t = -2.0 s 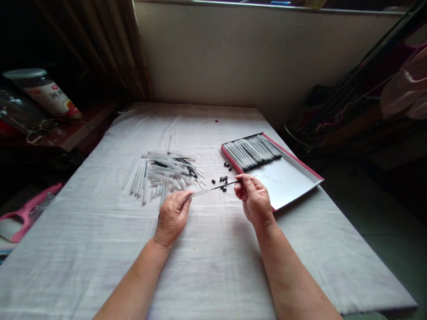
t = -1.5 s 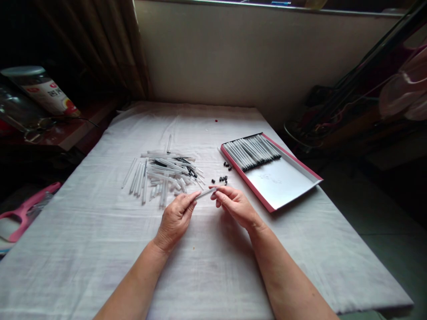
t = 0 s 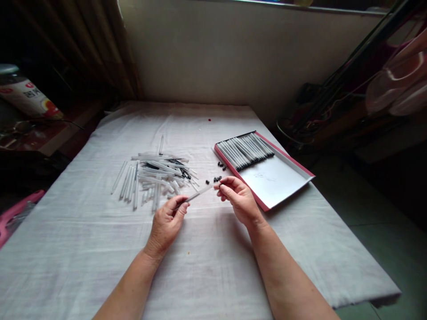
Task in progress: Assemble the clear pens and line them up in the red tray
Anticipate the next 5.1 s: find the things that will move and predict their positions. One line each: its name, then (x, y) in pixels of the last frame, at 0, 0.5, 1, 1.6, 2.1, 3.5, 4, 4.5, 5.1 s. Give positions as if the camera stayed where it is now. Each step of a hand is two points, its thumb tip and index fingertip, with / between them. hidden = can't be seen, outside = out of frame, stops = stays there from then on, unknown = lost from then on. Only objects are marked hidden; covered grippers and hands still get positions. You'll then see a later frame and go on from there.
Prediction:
right hand: (220, 186)/(220, 182) (215, 188)/(215, 184) (215, 195)/(215, 190) (215, 195)/(213, 189) (216, 195)/(214, 193) (216, 193)/(216, 198) (217, 192)/(217, 199) (216, 193)/(215, 195) (219, 189)/(221, 197)

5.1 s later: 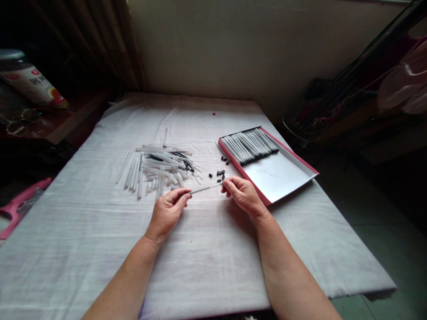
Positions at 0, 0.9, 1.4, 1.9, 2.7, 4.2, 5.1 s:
clear pen barrel: (205, 188) (206, 189) (205, 193) (205, 190) (204, 191) (208, 175) (255, 138)
small black end plug: (223, 183) (224, 185) (220, 193) (220, 190) (218, 191) (224, 177) hidden
clear pen cap: hidden hidden hidden (176, 189) (186, 191) (194, 173) hidden
left hand: (190, 194)/(191, 191) (191, 194)/(191, 194) (186, 195)/(186, 191) (176, 191)/(176, 188) (187, 194)/(186, 190) (189, 188)/(181, 178) (191, 189)/(189, 186)
right hand: (222, 181)/(223, 189) (224, 182)/(224, 186) (218, 195)/(216, 197) (219, 192)/(217, 194) (218, 193)/(214, 195) (225, 179)/(220, 178) (257, 143)/(255, 144)

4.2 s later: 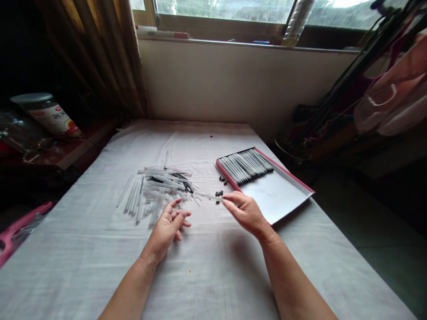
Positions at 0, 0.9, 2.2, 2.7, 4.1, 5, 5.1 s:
clear pen barrel: (207, 196) (250, 159) hidden hidden hidden hidden hidden
clear pen barrel: hidden hidden (179, 207) (173, 214) (189, 213) stops
black ink refill: hidden hidden hidden (194, 188) (219, 197) (199, 208) (195, 211)
left hand: (189, 211)/(181, 200) (190, 212)/(189, 208) (176, 204)/(178, 200) (172, 203)/(176, 204) (189, 219)/(191, 211) stops
right hand: (223, 201)/(219, 199) (253, 163)/(252, 163) (197, 211)/(195, 212) (200, 187)/(199, 187) (240, 185)/(242, 182) (207, 202)/(205, 200) (201, 206)/(199, 203)

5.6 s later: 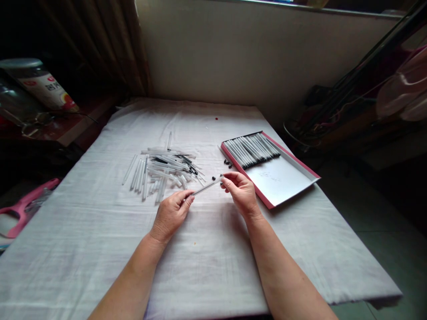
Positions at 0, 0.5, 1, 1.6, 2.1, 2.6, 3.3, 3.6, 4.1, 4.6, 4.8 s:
small black end plug: hidden (224, 184) (226, 183) (223, 184) (223, 186) (221, 193) stops
left hand: (192, 198)/(195, 192) (190, 196)/(192, 192) (187, 193)/(187, 189) (189, 193)/(188, 189) (190, 195)/(191, 190) stops
right hand: (220, 179)/(221, 176) (224, 187)/(221, 182) (227, 181)/(225, 179) (224, 184)/(222, 181) (223, 187)/(220, 184) (220, 188)/(221, 200) (220, 191)/(219, 187) (221, 191)/(220, 190) stops

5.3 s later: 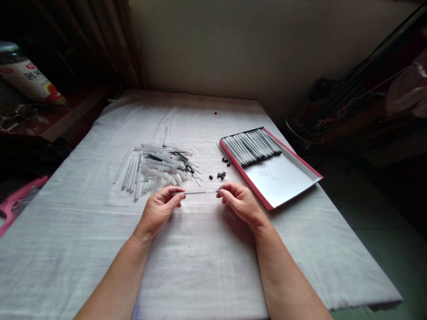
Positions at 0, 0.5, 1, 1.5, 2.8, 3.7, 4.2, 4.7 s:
clear pen barrel: (200, 192) (200, 192) (201, 194) (198, 194) (206, 192) (203, 201) (200, 196) (262, 137)
clear pen cap: hidden hidden hidden hidden (184, 193) (191, 201) (187, 196) (254, 130)
left hand: (187, 194)/(185, 192) (187, 194)/(185, 192) (187, 195)/(185, 193) (187, 198)/(186, 192) (187, 196)/(187, 192) (191, 205)/(192, 201) (188, 199)/(190, 189) (187, 196)/(188, 188)
right hand: (219, 191)/(218, 195) (219, 192)/(218, 194) (219, 189)/(221, 203) (212, 196)/(213, 196) (225, 188)/(224, 191) (215, 201)/(211, 202) (214, 196)/(209, 197) (268, 142)/(268, 142)

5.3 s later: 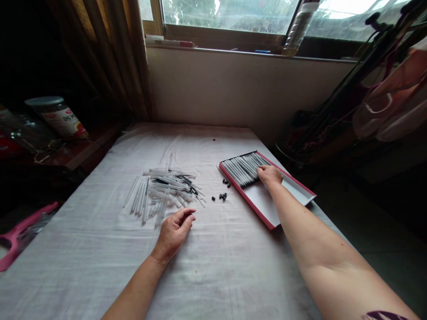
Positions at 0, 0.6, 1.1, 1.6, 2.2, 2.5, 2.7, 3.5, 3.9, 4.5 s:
clear pen barrel: hidden hidden (193, 205) (192, 210) (187, 208) (188, 210) (190, 210) (194, 210) (192, 210) (201, 216)
black ink refill: hidden hidden hidden hidden (204, 190) (222, 186) (225, 193) (203, 205) hidden hidden
small black end plug: hidden hidden hidden hidden hidden (213, 199) (213, 199) (213, 199) (213, 199) (214, 211)
left hand: (193, 217)/(195, 211) (187, 210)/(193, 213) (188, 214)/(192, 211) (188, 217)/(190, 211) (184, 214)/(187, 208) (186, 215)/(188, 209) (186, 215)/(189, 209) (189, 217)/(192, 211) (189, 217)/(192, 211) (193, 222)/(197, 216)
right hand: (258, 170)/(257, 169) (196, 182)/(196, 181) (199, 188)/(198, 188) (209, 195)/(207, 196) (213, 190)/(212, 190) (239, 183)/(237, 185) (246, 182)/(246, 185) (212, 199)/(212, 201) (217, 199)/(215, 193) (215, 214)/(211, 209)

